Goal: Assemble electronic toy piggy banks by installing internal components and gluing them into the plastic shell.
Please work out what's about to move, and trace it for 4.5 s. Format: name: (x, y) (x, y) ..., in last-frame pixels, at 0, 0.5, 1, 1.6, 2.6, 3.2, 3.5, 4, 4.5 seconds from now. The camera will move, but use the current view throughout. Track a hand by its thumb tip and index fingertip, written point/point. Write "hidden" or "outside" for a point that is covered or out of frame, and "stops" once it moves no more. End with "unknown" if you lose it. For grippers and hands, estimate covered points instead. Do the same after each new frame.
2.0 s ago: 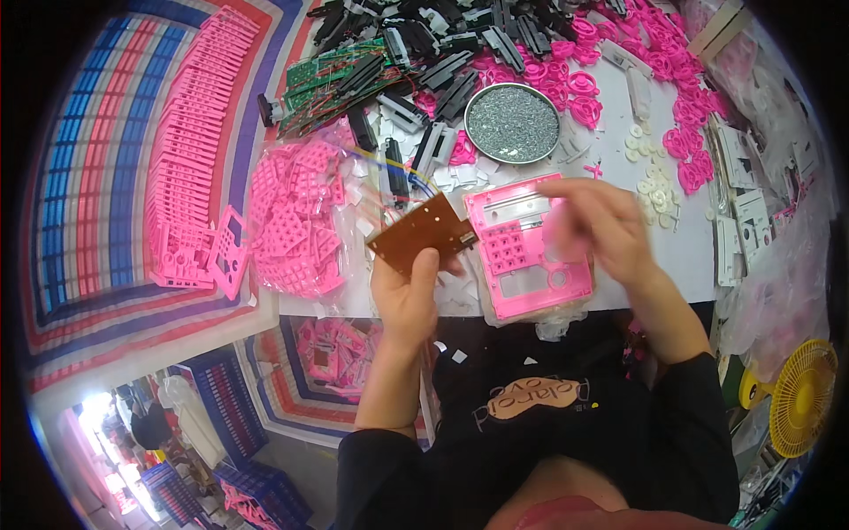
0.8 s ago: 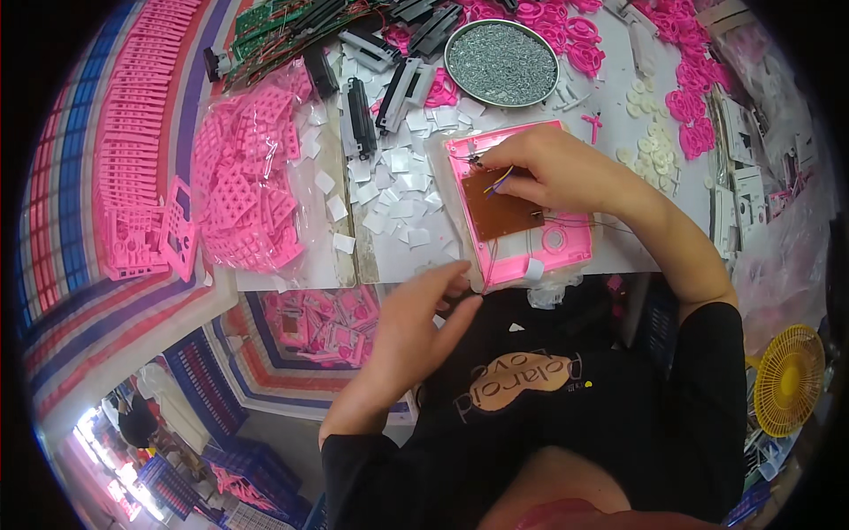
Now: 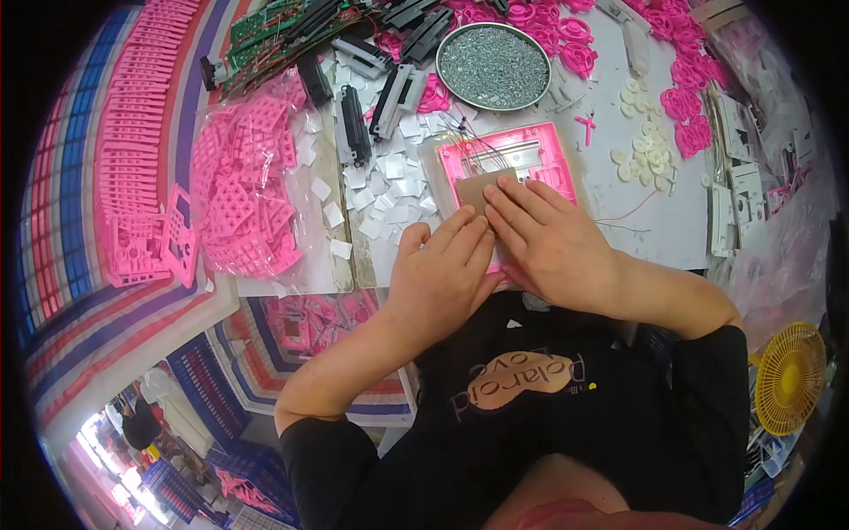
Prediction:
gray electric screwdriver: (677, 22) (677, 22) hidden hidden (703, 198) (742, 224) (736, 225) (750, 223) (739, 201)
left hand: (492, 274)/(490, 235) (496, 62)/(490, 56) (494, 89)/(477, 88) (498, 219)/(495, 215) (496, 241)/(494, 238) (477, 240)/(486, 240) (480, 250)/(494, 244) (480, 247)/(493, 243) (492, 245)/(489, 239)

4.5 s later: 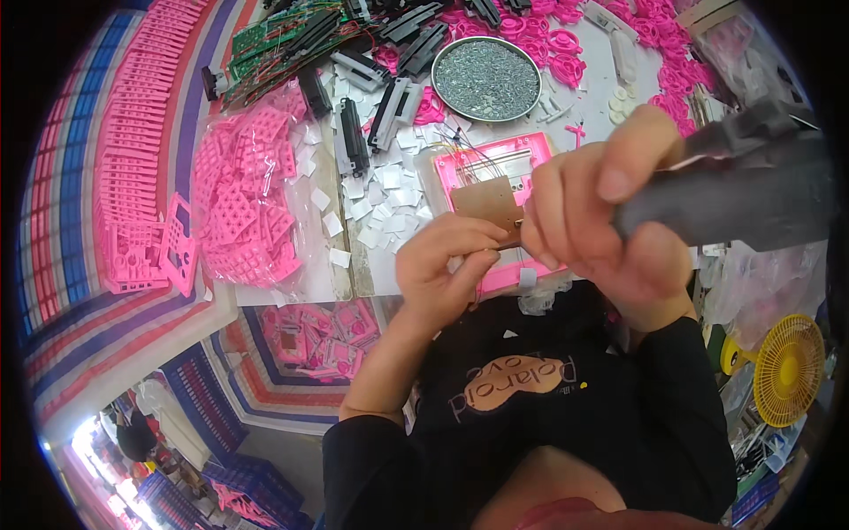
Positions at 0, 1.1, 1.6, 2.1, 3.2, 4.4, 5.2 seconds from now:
gray electric screwdriver: (723, 196) (714, 198) (646, 150) (617, 162) (614, 245) (637, 196) (618, 166)
left hand: (487, 251)/(484, 246) (450, 218)/(461, 223) (476, 220)/(463, 230) (488, 229)/(484, 224) (482, 261)/(478, 257) (477, 243)/(464, 238) (466, 235)/(457, 225)
right hand: (660, 246)/(610, 166) (631, 247)/(596, 155) (530, 178)/(528, 145) (497, 186)/(512, 165) (488, 265)/(499, 243) (490, 252)/(493, 201) (476, 217)/(472, 177)

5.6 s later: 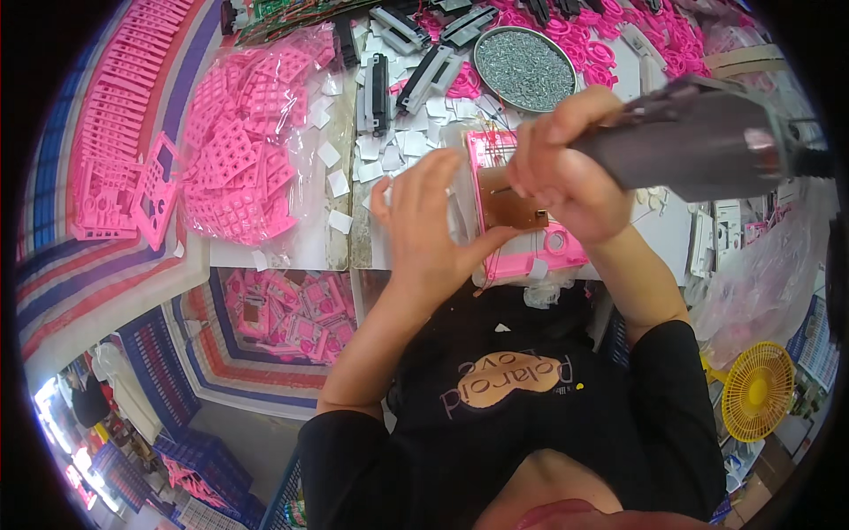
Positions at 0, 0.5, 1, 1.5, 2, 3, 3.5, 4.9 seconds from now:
gray electric screwdriver: (677, 143) (610, 154) (630, 64) stops
small white tape backing square: (539, 268) (539, 268) (537, 257) (516, 233) (517, 233) (519, 232) (505, 232) (385, 98)
left hand: (499, 225)/(465, 166) (484, 252)/(474, 229) (528, 267)/(528, 254) (500, 245)/(500, 234) (498, 232)/(499, 225) (508, 236)/(507, 236) (503, 228)/(505, 222) (473, 200)/(493, 205)
right hand: (559, 163)/(556, 130) (478, 175)/(499, 155) (567, 164)/(585, 86) (526, 235)/(524, 221) (526, 228)/(527, 220) (534, 239)/(536, 215) (527, 258)/(530, 246) (513, 279)/(499, 249)

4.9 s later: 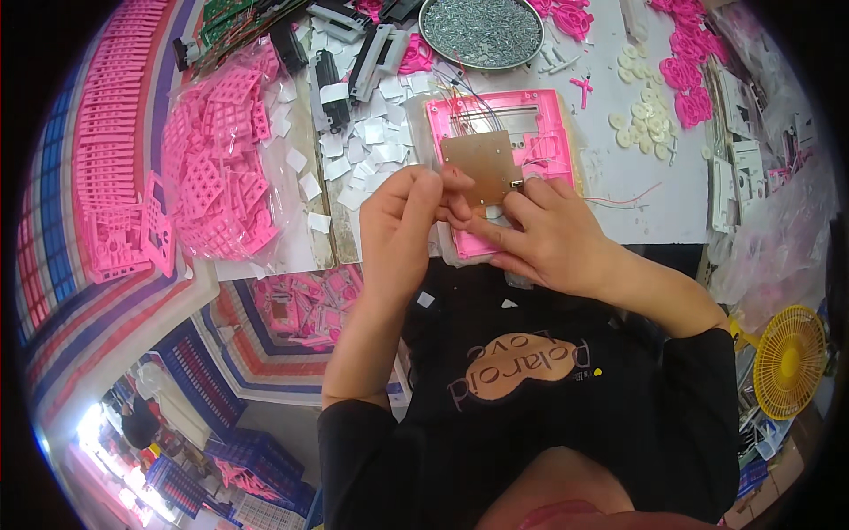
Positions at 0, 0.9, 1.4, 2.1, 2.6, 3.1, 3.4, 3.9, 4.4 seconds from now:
left hand: (435, 179)/(461, 180) (518, 251)/(528, 240) (513, 262)/(553, 239) (490, 194)/(497, 175) (460, 75)/(447, 74) (482, 135)/(483, 124) (446, 101)/(448, 88) (496, 115)/(501, 100) (480, 114)/(484, 94)
right hand: (505, 254)/(483, 224) (562, 254)/(564, 240) (565, 243)/(562, 228) (482, 121)/(495, 116) (497, 183)/(481, 160) (534, 129)/(525, 100) (509, 122)/(501, 104) (511, 149)/(518, 131) (531, 128)/(530, 116)

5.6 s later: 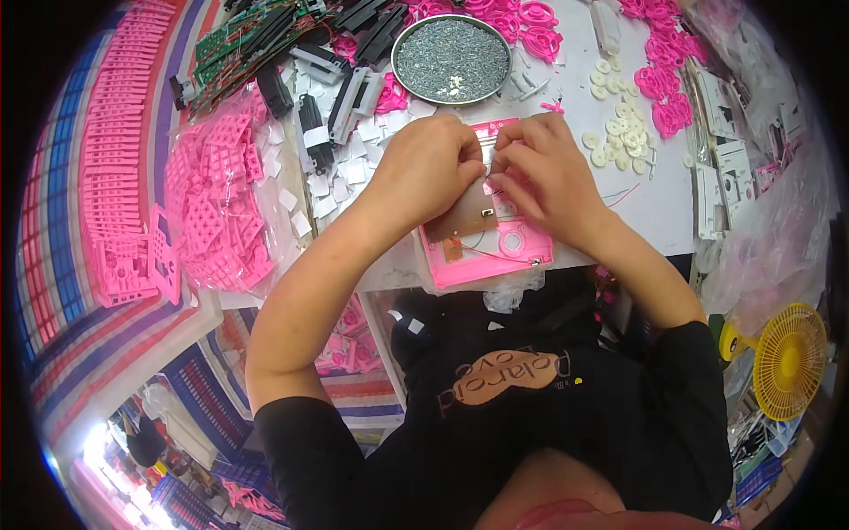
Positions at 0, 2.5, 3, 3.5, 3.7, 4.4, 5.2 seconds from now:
light gray plastic module: (606, 28) (606, 28) (606, 28) (606, 28) (606, 28) (601, 21) (471, 197)
pink ring-shaped plastic part: (541, 42) (541, 42) (541, 42) (541, 42) (539, 41) (579, 43) (559, 49)
left hand: (475, 169)/(466, 160) (457, 162)/(452, 155) (454, 176)/(455, 165) (438, 159)/(433, 156) (450, 181)/(449, 166) (432, 186)/(441, 174) (437, 181)/(437, 170)
right hand: (502, 176)/(505, 164) (483, 163)/(476, 138) (491, 194)/(467, 156) (540, 94)/(534, 65) (539, 47)/(545, 33) (594, 36)/(613, 19) (498, 212)/(489, 176)

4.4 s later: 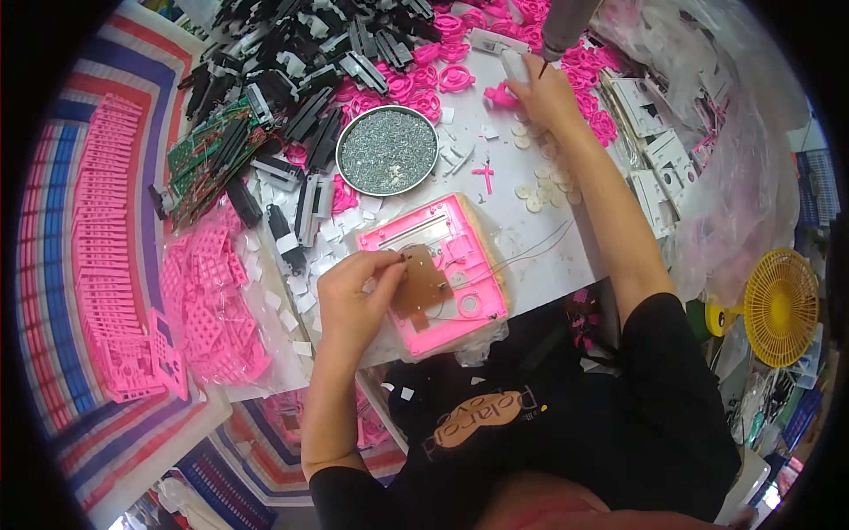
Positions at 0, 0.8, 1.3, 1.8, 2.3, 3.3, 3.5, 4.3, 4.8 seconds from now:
gray electric screwdriver: (566, 21) (566, 21) (566, 21) (566, 21) (566, 21) (452, 67) (431, 80) (580, 95) (567, 218)
light gray plastic module: (516, 68) (423, 275) (421, 263) (419, 264) (418, 277) (431, 262) stops
pink ring-shaped plastic part: (501, 95) (469, 126) stops
left hand: (392, 270)/(397, 258) (394, 265)/(392, 256) (393, 273)/(391, 265) (393, 274)/(391, 268) (405, 266)/(399, 263) (392, 156)/(387, 153) (397, 148)/(389, 146) (398, 178)/(401, 162) (428, 273)/(420, 266)
right hand: (513, 84)/(527, 61) (451, 280)/(435, 253) (445, 274)/(424, 246) (441, 276)/(410, 248) (440, 280)/(420, 264) outside (414, 27)/outside (495, 141)/(452, 73) (441, 292)/(435, 211)

